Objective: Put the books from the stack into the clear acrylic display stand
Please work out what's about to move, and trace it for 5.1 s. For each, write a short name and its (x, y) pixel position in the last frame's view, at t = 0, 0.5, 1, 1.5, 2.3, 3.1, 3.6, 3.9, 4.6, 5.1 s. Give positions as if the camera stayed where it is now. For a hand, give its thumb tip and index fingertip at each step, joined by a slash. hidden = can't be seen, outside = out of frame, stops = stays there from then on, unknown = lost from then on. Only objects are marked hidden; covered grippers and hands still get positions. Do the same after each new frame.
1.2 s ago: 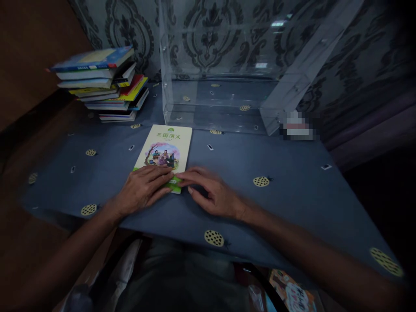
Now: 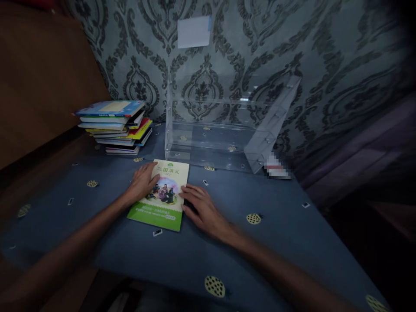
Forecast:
cream and green illustrated book: (163, 192) (164, 191) (166, 192) (166, 188) (167, 188) (167, 188) (171, 196) stops
left hand: (158, 175)/(158, 163) (152, 170)/(151, 159) (155, 169)/(155, 166) (153, 168)/(153, 164) (151, 164)/(157, 164) (152, 164)/(158, 167) (157, 174)/(158, 168) (162, 182)/(163, 173) (166, 186)/(165, 173) (166, 186)/(166, 173)
right hand: (181, 205)/(176, 195) (180, 180)/(179, 170) (181, 180)/(180, 168) (182, 177)/(183, 164) (183, 175)/(184, 164) (182, 176)/(184, 165) (187, 181)/(187, 172) (190, 183)/(189, 174) (187, 184)/(189, 170) (188, 241)/(188, 190)

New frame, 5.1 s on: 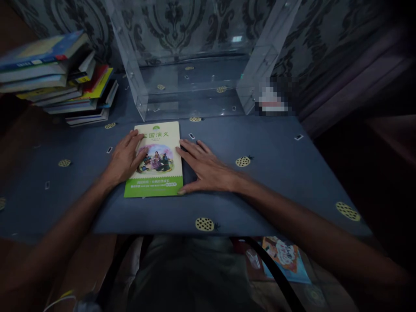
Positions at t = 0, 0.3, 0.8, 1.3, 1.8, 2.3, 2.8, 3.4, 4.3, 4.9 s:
cream and green illustrated book: (155, 157) (155, 157) (154, 159) (153, 152) (153, 153) (145, 154) (126, 158) stops
left hand: (147, 149)/(146, 136) (147, 149)/(146, 136) (146, 147)/(146, 136) (145, 142)/(144, 132) (169, 159)/(171, 146) (174, 176)/(174, 170) (145, 174)/(151, 159) (148, 172)/(154, 160) (116, 198)/(122, 184) (126, 189)/(125, 176)
right hand: (178, 196)/(172, 149) (176, 202)/(170, 150) (173, 200)/(167, 153) (175, 189)/(168, 150) (171, 148)/(168, 134) (168, 140)/(165, 129) (166, 162)/(160, 158) (168, 163)/(159, 161) (162, 173)/(152, 170) (160, 176)/(152, 175)

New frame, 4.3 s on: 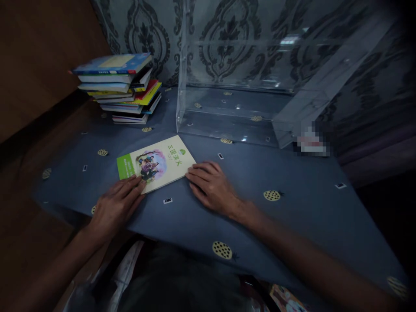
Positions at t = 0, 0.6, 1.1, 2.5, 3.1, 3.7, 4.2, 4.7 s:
cream and green illustrated book: (156, 165) (157, 163) (157, 163) (160, 176) (216, 155) (229, 155) (224, 157) (223, 156)
left hand: (142, 196)/(149, 185) (152, 191)/(152, 177) (160, 182)/(162, 171) (174, 150)/(165, 149) (203, 115)/(199, 123) (231, 158)/(224, 144) (231, 160)/(217, 143) (230, 163)/(219, 150)
right hand: (189, 185)/(178, 179) (186, 187)/(178, 183) (194, 177)/(186, 175) (195, 174)/(194, 176) (263, 134)/(234, 139) (263, 150)/(250, 148) (240, 163)/(248, 154) (241, 158)/(249, 151)

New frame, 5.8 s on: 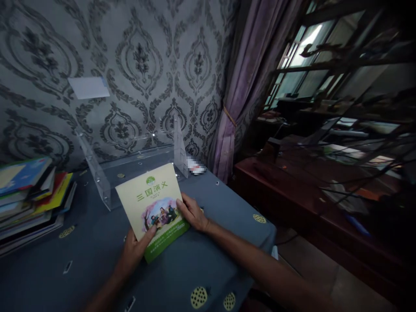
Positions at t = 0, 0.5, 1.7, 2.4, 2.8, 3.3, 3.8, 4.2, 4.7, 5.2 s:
cream and green illustrated book: (157, 213) (160, 209) (140, 240) (139, 238) (141, 236) (141, 237) (135, 236) (141, 246) stops
left hand: (154, 224)/(150, 217) (158, 220)/(159, 216) (132, 230)/(131, 218) (172, 239)/(165, 225) (169, 236)/(165, 228) (169, 237)/(163, 228) (165, 242)/(161, 225) (164, 239)/(155, 222) (153, 236)/(155, 223) (155, 268)/(157, 239)
right hand: (176, 200)/(175, 207) (179, 200)/(175, 205) (168, 215)/(170, 215) (160, 207)/(151, 208) (172, 208)/(164, 210) (177, 219)/(172, 222) (173, 227)/(166, 225) (160, 208)/(155, 209) (168, 247)/(158, 250) (167, 289)/(163, 283)

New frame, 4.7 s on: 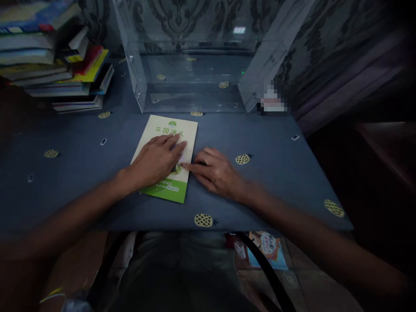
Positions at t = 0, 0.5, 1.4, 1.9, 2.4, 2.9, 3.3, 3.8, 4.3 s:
cream and green illustrated book: (164, 156) (165, 156) (162, 153) (161, 154) (160, 152) (169, 147) (182, 138) (174, 145) (175, 133)
left hand: (179, 155)/(184, 145) (172, 182)/(182, 160) (168, 195)/(180, 184) (165, 179)/(173, 171) (147, 131)/(141, 120) (162, 125)/(156, 114) (172, 125)/(169, 115) (165, 134)/(155, 128) (167, 128)/(153, 118)
right hand: (192, 172)/(180, 169) (178, 202)/(176, 195) (191, 178)/(179, 172) (189, 176)/(180, 173) (184, 160)/(182, 154) (192, 150)/(189, 136) (211, 138)/(200, 145) (210, 151)/(194, 144) (216, 140)/(202, 133)

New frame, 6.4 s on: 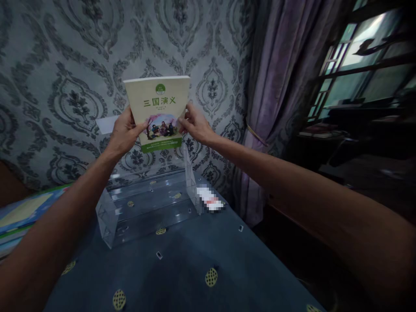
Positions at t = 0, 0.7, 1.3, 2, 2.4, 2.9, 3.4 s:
cream and green illustrated book: (159, 118) (163, 132) (165, 138) stops
left hand: (152, 119)/(148, 107) (159, 133)/(154, 123) (157, 145)/(156, 139) (156, 148)/(156, 140) (157, 146)/(156, 142) (155, 141)/(155, 139) (153, 142)/(154, 139)
right hand: (178, 117)/(176, 109) (177, 129)/(177, 123) (180, 135)/(177, 132) (178, 141)/(177, 138) (179, 141)/(177, 139) (181, 138)/(176, 137) (180, 138)/(174, 136)

